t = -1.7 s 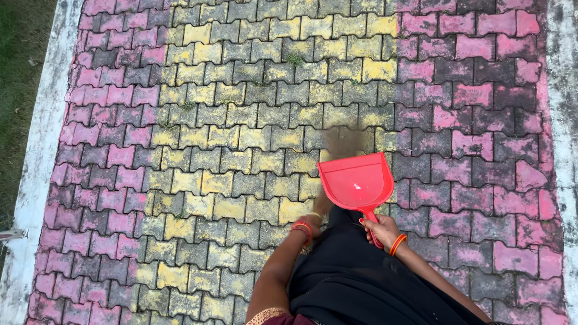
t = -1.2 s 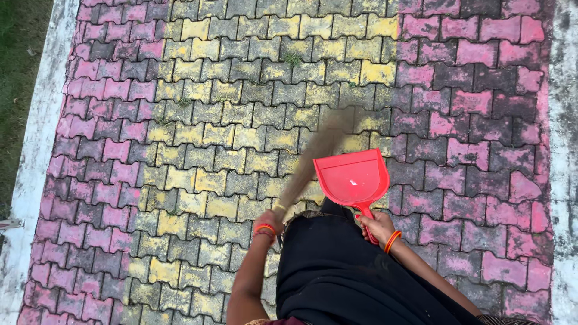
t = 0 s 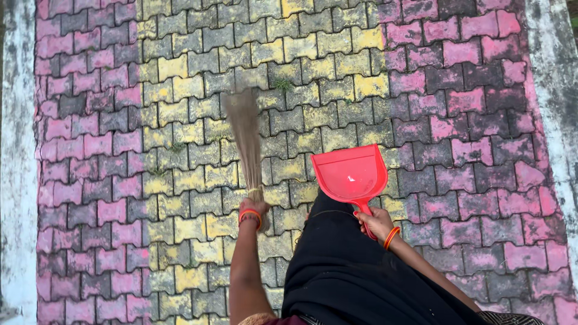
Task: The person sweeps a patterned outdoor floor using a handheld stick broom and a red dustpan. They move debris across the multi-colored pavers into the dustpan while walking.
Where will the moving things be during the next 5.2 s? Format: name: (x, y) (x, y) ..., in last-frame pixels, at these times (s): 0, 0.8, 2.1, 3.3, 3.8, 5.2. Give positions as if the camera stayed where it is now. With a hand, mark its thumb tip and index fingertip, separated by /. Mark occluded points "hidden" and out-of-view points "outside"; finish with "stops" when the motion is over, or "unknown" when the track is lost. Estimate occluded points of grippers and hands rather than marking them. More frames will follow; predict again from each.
brown stick broom: (248, 153) (319, 158) (277, 90) (232, 53) (316, 80) outside
red plastic dustpan: (351, 176) (345, 167) (369, 103) (331, 60) (308, 36) outside
left hand: (265, 206)/(251, 203) (286, 213)/(280, 205) (297, 146)/(284, 146) (256, 91)/(250, 96) (294, 116)/(288, 114) (273, 34)/(263, 37)
right hand: (358, 213)/(359, 218) (351, 201)/(354, 207) (382, 133)/(385, 139) (339, 92)/(340, 95) (319, 66)/(325, 71) (354, 22)/(356, 27)

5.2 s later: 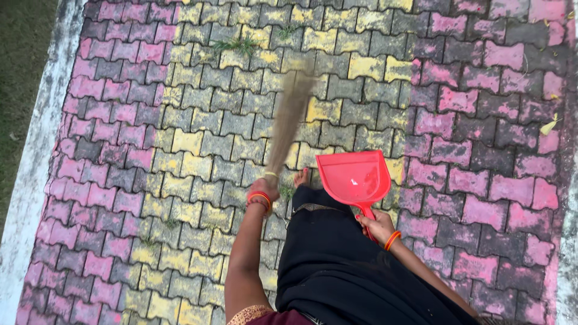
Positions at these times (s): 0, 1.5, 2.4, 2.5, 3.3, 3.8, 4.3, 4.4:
brown stick broom: (285, 128) (307, 88) (280, 51) (310, 51) outside (325, 45) outside outside
red plastic dustpan: (355, 181) (341, 94) (380, 65) (378, 62) (348, 18) (345, 16) outside outside
left hand: (275, 192)/(266, 187) (298, 139)/(297, 139) (301, 95)/(288, 96) (313, 99)/(309, 98) (266, 50)/(257, 50) (305, 79)/(306, 78) (269, 52)/(262, 54) (266, 39)/(257, 39)
right hand: (359, 215)/(360, 219) (341, 126)/(344, 129) (383, 96)/(385, 100) (381, 92)/(383, 97) (350, 49)/(352, 53) (345, 45)/(348, 50) (342, 24)/(345, 29) (345, 19)/(347, 24)

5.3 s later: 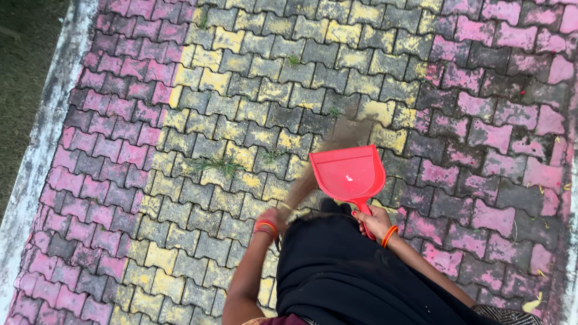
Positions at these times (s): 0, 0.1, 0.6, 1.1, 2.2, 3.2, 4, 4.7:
brown stick broom: (311, 179) (293, 150) (311, 137) (308, 130) (305, 84) (352, 115) (350, 103) (275, 23)
red plastic dustpan: (349, 176) (354, 174) (366, 160) (337, 137) (324, 114) (364, 73) (365, 60) (352, 53)
left hand: (281, 225)/(276, 218) (270, 217)/(262, 209) (306, 187)/(301, 184) (276, 176)/(271, 169) (277, 141)/(271, 132) (317, 138)/(313, 127) (325, 122)/(324, 120) (295, 62)/(288, 64)
right hand: (356, 212)/(357, 216) (359, 210)/(361, 215) (366, 193)/(368, 199) (339, 172)/(342, 176) (323, 146)/(326, 153) (369, 107)/(371, 110) (366, 91)/(369, 94) (351, 82)/(354, 86)

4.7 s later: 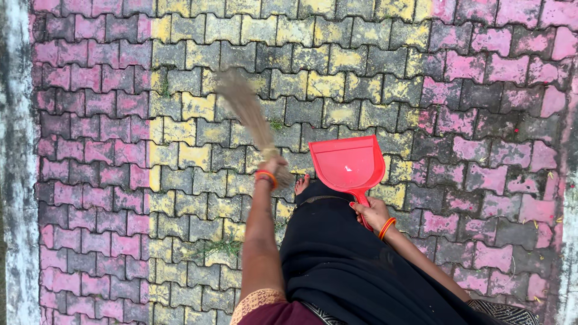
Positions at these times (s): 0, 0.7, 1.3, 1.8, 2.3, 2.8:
brown stick broom: (255, 125) (304, 113) (320, 92) (338, 109) (312, 65) (354, 83)
red plastic dustpan: (349, 167) (331, 142) (360, 108) (375, 88) (382, 85) (378, 71)
left hand: (286, 167)/(277, 165) (281, 177)/(275, 171) (327, 153)/(320, 149) (312, 157)/(306, 152) (324, 118)/(317, 115) (327, 121)/(317, 99)
right hand: (353, 204)/(357, 208) (335, 178)/(339, 183) (368, 146)/(373, 150) (385, 126)/(390, 130) (389, 122)/(394, 126) (384, 108)/(387, 112)

